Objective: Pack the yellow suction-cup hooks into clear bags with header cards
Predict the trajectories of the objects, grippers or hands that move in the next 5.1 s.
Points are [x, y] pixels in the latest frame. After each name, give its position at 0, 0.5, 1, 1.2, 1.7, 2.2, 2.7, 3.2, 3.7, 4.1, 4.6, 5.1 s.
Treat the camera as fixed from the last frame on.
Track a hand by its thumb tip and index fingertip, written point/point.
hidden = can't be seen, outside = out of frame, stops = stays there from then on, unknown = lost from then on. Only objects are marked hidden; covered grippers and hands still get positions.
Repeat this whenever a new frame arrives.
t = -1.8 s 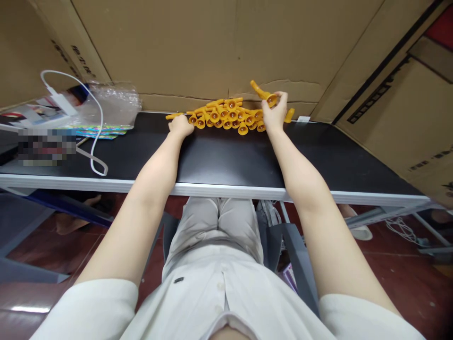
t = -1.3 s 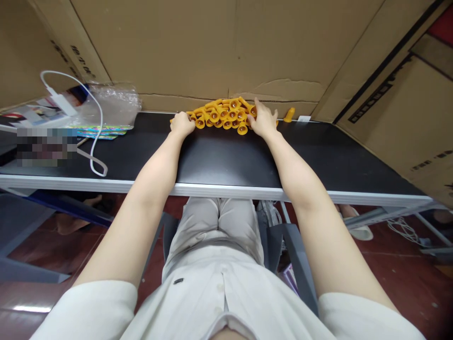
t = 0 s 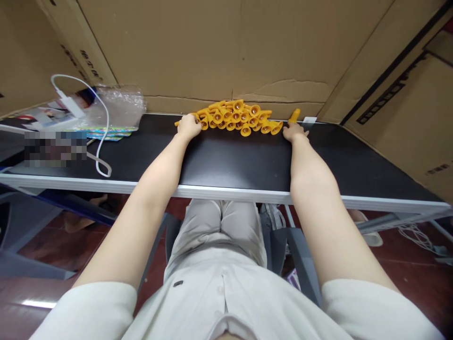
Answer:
yellow cup-shaped hook sleeve: [294, 116] [291, 114] [291, 121] [291, 122] [296, 107] [255, 103] [243, 122] [246, 120] [240, 119] stops
yellow hook stem with spring: [180, 123] [180, 123] [184, 122] [184, 123] [188, 128] [192, 104] [221, 120] [217, 118] [220, 118] stops
left hand: [200, 128]/[200, 125] [199, 126]/[200, 124] [191, 133]/[189, 124] [187, 133]/[187, 125] [191, 133]/[186, 124] [196, 109]/[192, 104] [218, 124]/[218, 117] [212, 123]/[213, 115] [221, 123]/[219, 114] stops
right hand: [284, 128]/[286, 124] [282, 123]/[285, 118] [284, 130]/[282, 125] [284, 132]/[281, 126] [286, 114]/[290, 106] [251, 113]/[255, 101] [237, 131]/[239, 117] [242, 129]/[244, 115] [235, 124]/[240, 114] [236, 110]/[242, 116] [244, 101]/[245, 121] [237, 116]/[242, 119]

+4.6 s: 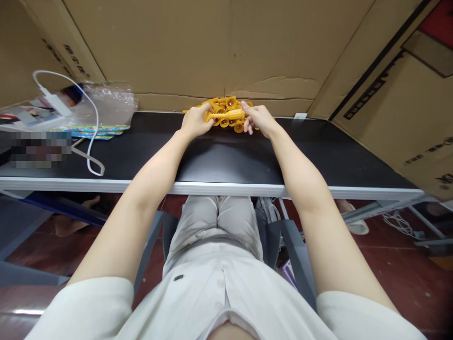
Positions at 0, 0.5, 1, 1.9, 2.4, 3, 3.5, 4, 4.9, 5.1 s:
right hand: [236, 97]/[238, 118] [230, 112]/[236, 115] [237, 97]/[235, 121] [231, 117]/[236, 115] [231, 116]/[236, 116] [234, 99]/[233, 119] [234, 100]/[238, 118] [229, 110]/[235, 117] [232, 98]/[235, 116] [233, 98]/[237, 111]

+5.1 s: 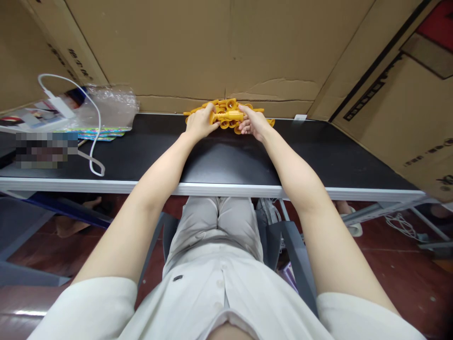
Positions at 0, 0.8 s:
yellow cup-shaped hook sleeve: [236, 115] [260, 88]
yellow hook stem with spring: [219, 116] [248, 82]
left hand: [216, 126]/[216, 109] [199, 123]/[188, 108]
right hand: [233, 100]/[237, 113] [246, 92]/[253, 84]

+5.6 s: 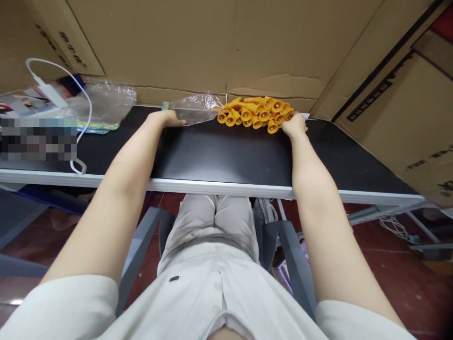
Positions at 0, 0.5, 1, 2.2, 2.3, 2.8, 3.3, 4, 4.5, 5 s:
clear bag with header card: hidden hidden [181, 118] [174, 118] [173, 117] [174, 117] [185, 113] [196, 110] [214, 118] [209, 122]
yellow T-shaped suction-cup hook: hidden hidden hidden [215, 126] [215, 125] [217, 125] [216, 119] [202, 113] [207, 118] [199, 126]
right hand: [278, 121]/[284, 116] [280, 99]/[278, 90] [215, 121]/[217, 113] [221, 133]/[221, 130] [222, 133]/[221, 129] [225, 132]/[223, 128] [214, 124]/[214, 121] [211, 120]/[210, 113] [211, 123]/[218, 121] [204, 133]/[211, 127]

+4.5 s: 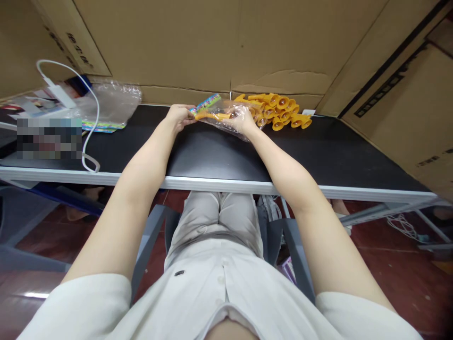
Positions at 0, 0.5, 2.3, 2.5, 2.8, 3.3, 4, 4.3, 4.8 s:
clear bag with header card: [219, 115] [215, 120] [193, 119] [190, 116] [191, 116] [192, 118] [192, 117] [193, 118] [197, 123]
yellow T-shaped suction-cup hook: [212, 116] [205, 124] [183, 123] [177, 121] [178, 121] [180, 121] [180, 121] [181, 122] [186, 125]
yellow T-shaped suction-cup hook: hidden hidden hidden [232, 106] [233, 109] [234, 110] [234, 95] [233, 104] [217, 120]
left hand: [195, 119]/[198, 108] [194, 117]/[192, 107] [178, 122]/[176, 114] [174, 120]/[168, 109] [179, 114]/[170, 113] [177, 120]/[174, 112] [178, 117]/[173, 113] [179, 118]/[174, 111] [183, 122]/[184, 117]
right hand: [216, 120]/[223, 119] [209, 131]/[216, 125] [221, 126]/[210, 125] [233, 115]/[225, 108] [226, 122]/[230, 113] [231, 125]/[231, 115] [232, 100]/[237, 97] [235, 111]/[237, 102] [221, 127]/[221, 117]

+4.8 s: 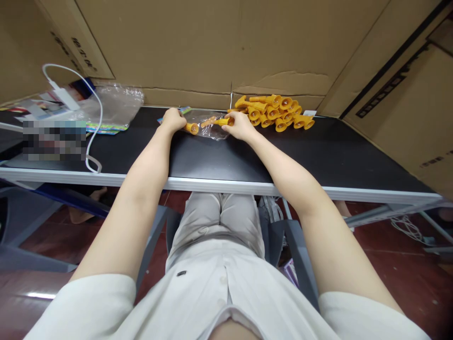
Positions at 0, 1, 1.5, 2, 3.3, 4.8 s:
clear bag with header card: [198, 124] [209, 126] [208, 124] [199, 122] [193, 122] [196, 125]
yellow T-shaped suction-cup hook: [187, 127] [198, 128] [198, 128] [185, 126] [183, 128] [186, 130]
yellow T-shaped suction-cup hook: [218, 121] [212, 118] [207, 116] [191, 115] [188, 115] [192, 118]
yellow T-shaped suction-cup hook: hidden hidden hidden [237, 112] [235, 111] [219, 121]
left hand: [185, 123]/[185, 118] [192, 126]/[198, 122] [193, 125]/[196, 121] [187, 123]/[179, 115] [187, 116]/[177, 110] [188, 120]/[191, 116]
right hand: [222, 128]/[222, 118] [221, 124]/[220, 118] [217, 131]/[214, 122] [237, 117]/[234, 113] [238, 104]/[236, 91] [232, 124]/[230, 122]

